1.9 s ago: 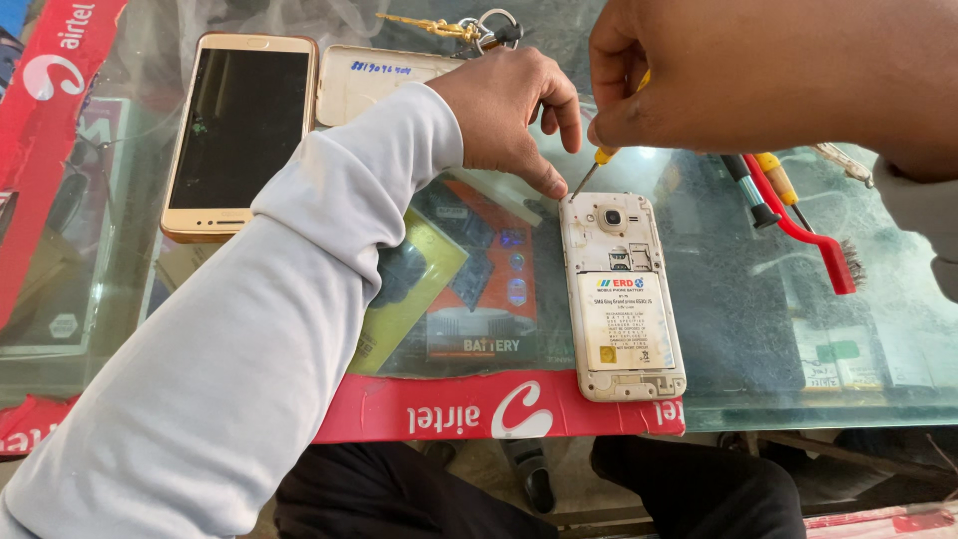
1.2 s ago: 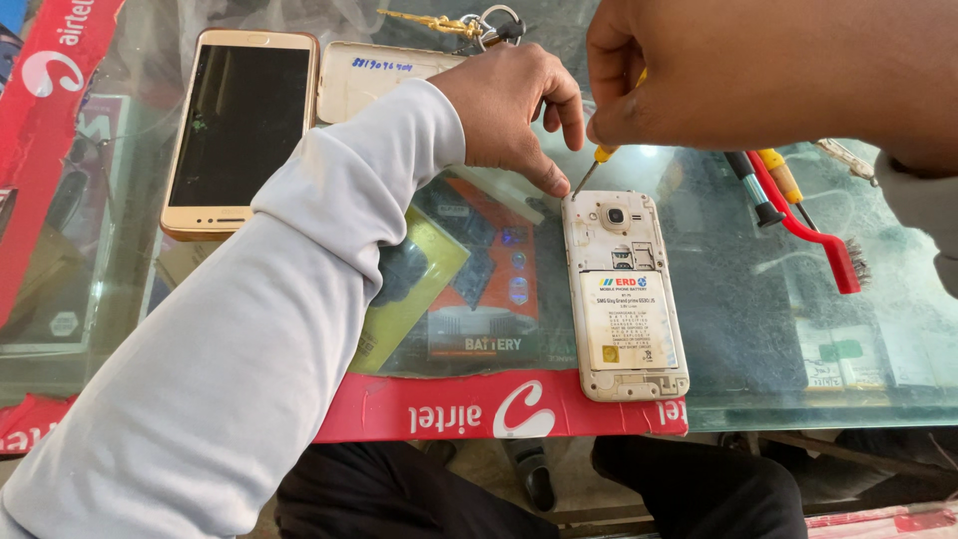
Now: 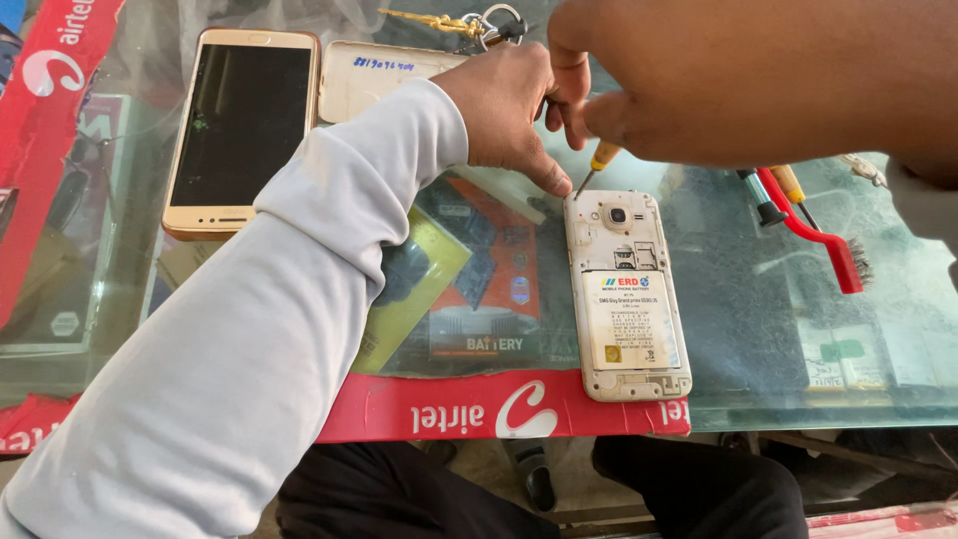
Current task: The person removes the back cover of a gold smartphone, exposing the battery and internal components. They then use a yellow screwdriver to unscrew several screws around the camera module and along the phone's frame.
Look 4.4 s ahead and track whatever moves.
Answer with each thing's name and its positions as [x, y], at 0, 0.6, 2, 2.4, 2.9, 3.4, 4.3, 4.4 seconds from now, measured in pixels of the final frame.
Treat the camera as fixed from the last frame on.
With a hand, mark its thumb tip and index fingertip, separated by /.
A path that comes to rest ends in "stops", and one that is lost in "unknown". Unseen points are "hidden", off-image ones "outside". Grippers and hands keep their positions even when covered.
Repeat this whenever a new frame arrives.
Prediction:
yellow screwdriver with white cap: [617, 132] [624, 121] [747, 61] [734, 81] [717, 86] [712, 87] [712, 88] [695, 108]
left hand: [558, 197]/[556, 146] [560, 199]/[558, 147] [549, 211]/[573, 186] [546, 196]/[550, 188] [553, 208]/[535, 199] [560, 207]/[548, 193] [549, 203]/[538, 190] [551, 204]/[537, 192]
right hand: [619, 135]/[607, 88] [621, 152]/[593, 94] [722, 86]/[745, 40] [720, 98]/[745, 82] [704, 100]/[730, 78] [694, 103]/[725, 79] [682, 100]/[673, 88] [661, 131]/[657, 108]

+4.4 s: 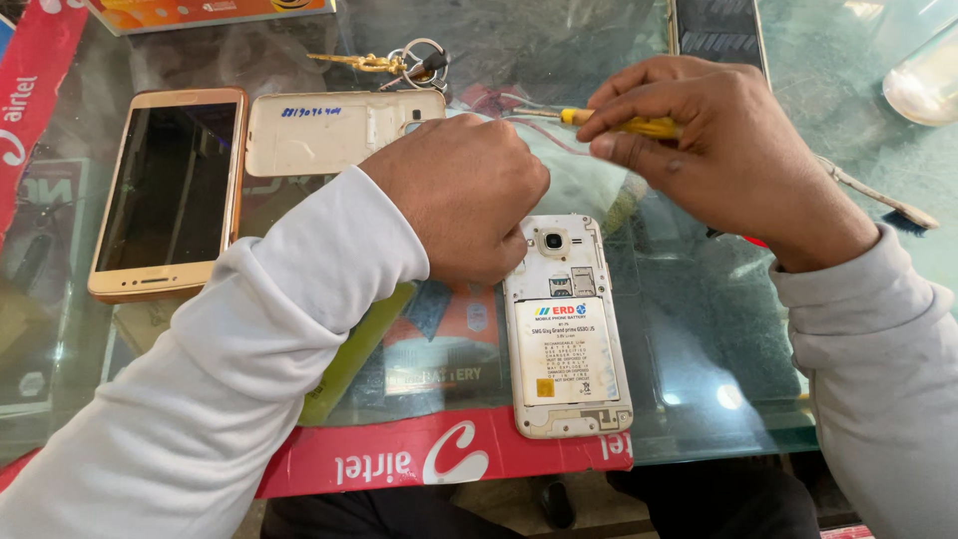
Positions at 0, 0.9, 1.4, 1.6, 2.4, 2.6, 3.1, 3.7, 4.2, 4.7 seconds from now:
yellow screwdriver with white cap: [621, 121] [593, 169] [594, 170] [593, 169] [617, 103] [617, 105] [661, 54] [714, 52] [700, 80] [614, 115]
left hand: [493, 229]/[480, 217] [493, 207]/[504, 204] [503, 221]/[496, 218] [509, 219]/[498, 217] [355, 120]/[353, 113] [339, 134]/[335, 125] [464, 147]/[477, 129] [509, 258]/[551, 212] [509, 267]/[543, 215] [512, 269]/[540, 216]
right hand: [591, 147]/[583, 125] [579, 235]/[577, 206] [579, 235]/[575, 205] [578, 235]/[573, 206] [597, 159]/[596, 128] [599, 161]/[597, 129] [642, 84]/[660, 56] [715, 72]/[752, 10] [685, 92]/[742, 3] [617, 138]/[683, 27]

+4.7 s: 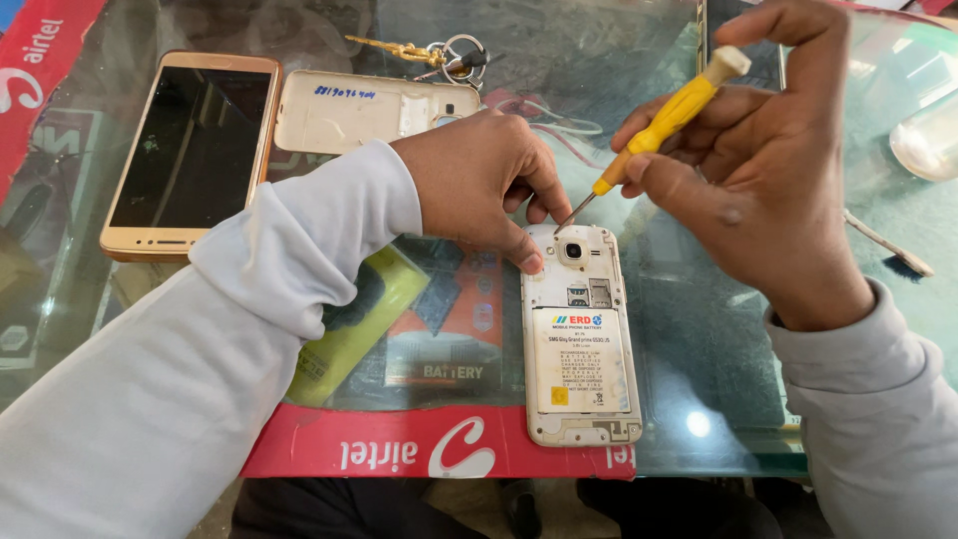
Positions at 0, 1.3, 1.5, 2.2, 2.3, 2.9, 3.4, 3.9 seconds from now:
yellow screwdriver with white cap: [653, 138] [631, 136] [643, 130] [577, 160] [582, 167] [621, 158] [606, 193] [578, 207]
left hand: [529, 276]/[561, 227] [529, 275]/[555, 233] [530, 275]/[555, 231] [531, 272]/[547, 229] [530, 271]/[542, 227] [528, 274]/[554, 229] [529, 275]/[557, 229] [529, 276]/[543, 229]
right hand: [650, 160]/[734, 62] [603, 156]/[662, 80] [616, 173]/[666, 131] [575, 198]/[574, 175] [618, 191]/[610, 171] [609, 202]/[627, 189] [583, 204]/[720, 160] [613, 210]/[574, 177]

